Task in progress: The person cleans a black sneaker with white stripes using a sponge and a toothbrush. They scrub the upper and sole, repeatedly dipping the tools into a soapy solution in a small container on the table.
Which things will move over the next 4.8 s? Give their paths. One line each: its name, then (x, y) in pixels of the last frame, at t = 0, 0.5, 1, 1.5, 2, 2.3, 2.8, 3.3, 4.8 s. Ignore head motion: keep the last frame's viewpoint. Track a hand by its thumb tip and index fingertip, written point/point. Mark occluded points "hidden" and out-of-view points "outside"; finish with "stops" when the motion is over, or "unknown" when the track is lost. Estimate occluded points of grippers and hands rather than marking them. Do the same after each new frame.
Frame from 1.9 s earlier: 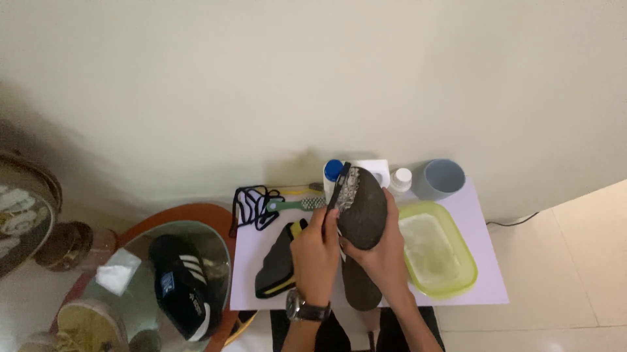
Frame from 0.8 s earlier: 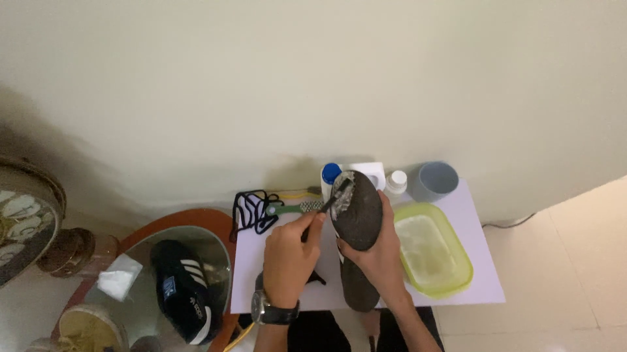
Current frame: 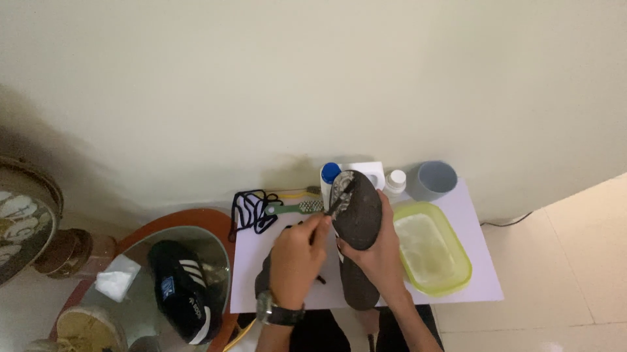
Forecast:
black toothbrush: (330, 210) (335, 208) (327, 220) (327, 226) (328, 223) (329, 223) (332, 229) (335, 221) (348, 205)
left hand: (328, 223)/(329, 220) (335, 223)/(335, 217) (328, 235)/(330, 235) (329, 244)/(332, 244) (329, 238)/(334, 243) (331, 240)/(334, 248) (333, 245)/(336, 251) (336, 237)/(339, 243) (350, 219)/(349, 224)

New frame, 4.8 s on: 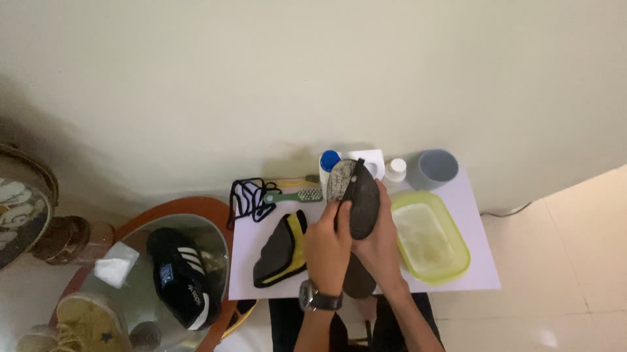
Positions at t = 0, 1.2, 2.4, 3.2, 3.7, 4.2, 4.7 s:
black sneaker with white stripes: (359, 223) (358, 224) (357, 224) (357, 224) (359, 224) (356, 223) (352, 236)
black toothbrush: (347, 194) (344, 198) (426, 241) (425, 245) (424, 247) (433, 248) (335, 219)
left hand: (349, 207)/(348, 213) (347, 209)/(342, 221) (421, 248)/(421, 240) (412, 255)/(419, 241) (421, 252)/(418, 250) (419, 252)/(427, 252) (325, 239)/(328, 223)
right hand: (341, 223)/(377, 180) (338, 226)/(378, 180) (469, 253)/(464, 228) (451, 285)/(442, 282) (376, 303)/(397, 273) (369, 288)/(371, 279) (351, 233)/(377, 197)

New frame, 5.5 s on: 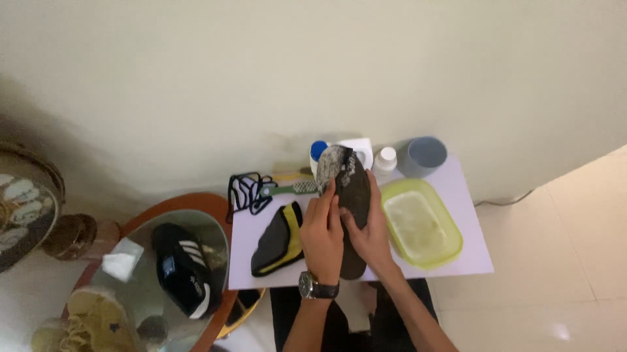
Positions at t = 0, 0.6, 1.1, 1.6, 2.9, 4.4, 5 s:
black toothbrush: (338, 181) (334, 188) (331, 200) (328, 208) (330, 210) (332, 200) (324, 202)
left hand: (333, 200)/(332, 181) (335, 212)/(329, 193) (333, 222)/(327, 203) (330, 224)/(325, 210) (330, 222)/(331, 206) (332, 210)/(330, 196) (323, 214)/(324, 207)

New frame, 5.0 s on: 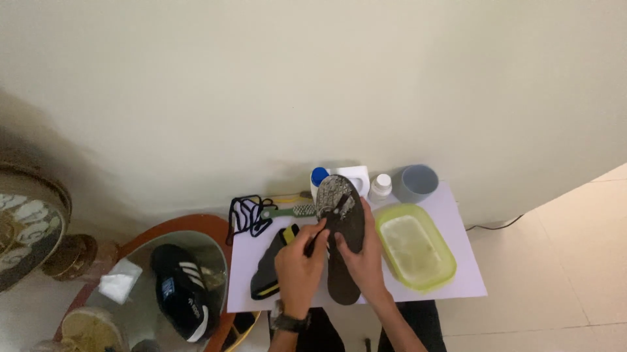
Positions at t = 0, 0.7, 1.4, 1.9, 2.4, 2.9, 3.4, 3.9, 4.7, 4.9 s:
black toothbrush: (326, 222) (327, 224) (340, 213) (336, 240) (333, 245) (333, 243) (332, 242) (325, 240) (328, 237) (322, 219)
left hand: (325, 234)/(326, 227) (325, 237)/(325, 231) (342, 225)/(339, 226) (340, 250)/(337, 257) (330, 254)/(332, 268) (330, 251)/(333, 269) (334, 254)/(331, 268) (332, 245)/(331, 255) (327, 246)/(330, 260) (320, 228)/(323, 239)

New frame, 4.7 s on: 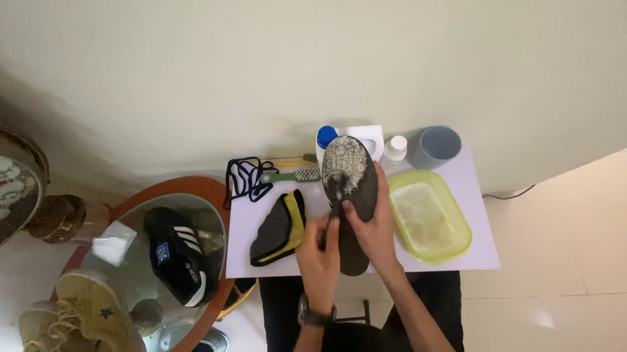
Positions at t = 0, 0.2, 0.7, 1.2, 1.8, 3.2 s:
black toothbrush: (333, 208) (327, 188) (353, 185) (355, 187) (351, 229) (341, 200)
left hand: (332, 217)/(334, 233) (324, 198)/(327, 210) (353, 199)/(350, 204) (355, 202)/(352, 206) (354, 241)/(349, 244) (339, 209)/(341, 218)
right hand: (347, 197)/(379, 159) (345, 196)/(378, 159) (349, 198)/(379, 161) (354, 208)/(381, 160) stops

